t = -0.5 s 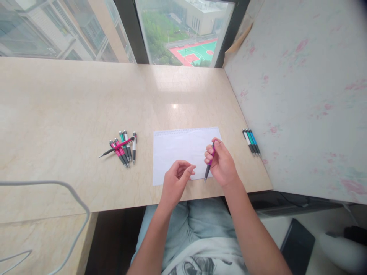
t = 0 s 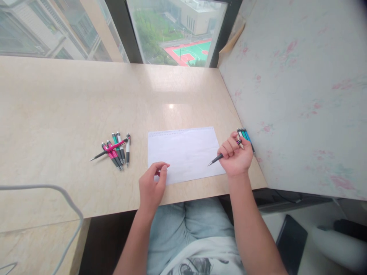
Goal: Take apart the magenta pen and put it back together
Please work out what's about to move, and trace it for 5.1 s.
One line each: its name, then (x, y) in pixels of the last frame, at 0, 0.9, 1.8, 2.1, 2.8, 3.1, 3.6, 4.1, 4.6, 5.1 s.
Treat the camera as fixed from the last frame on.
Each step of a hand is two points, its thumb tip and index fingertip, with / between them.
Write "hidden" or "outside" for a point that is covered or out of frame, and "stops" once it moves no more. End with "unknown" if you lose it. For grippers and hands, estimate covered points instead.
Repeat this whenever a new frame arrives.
magenta pen with black grip: (226, 152) (239, 152) (206, 133) (198, 128) (194, 129) (196, 129) (198, 128) (207, 130) (218, 159) (209, 158)
right hand: (241, 136)/(239, 136) (259, 138)/(253, 136) (195, 125)/(195, 134) (184, 124)/(189, 133) (184, 125)/(189, 133) (184, 125)/(189, 133) (186, 124)/(190, 133) (198, 123)/(194, 124) (217, 149)/(219, 140) (208, 159)/(207, 152)

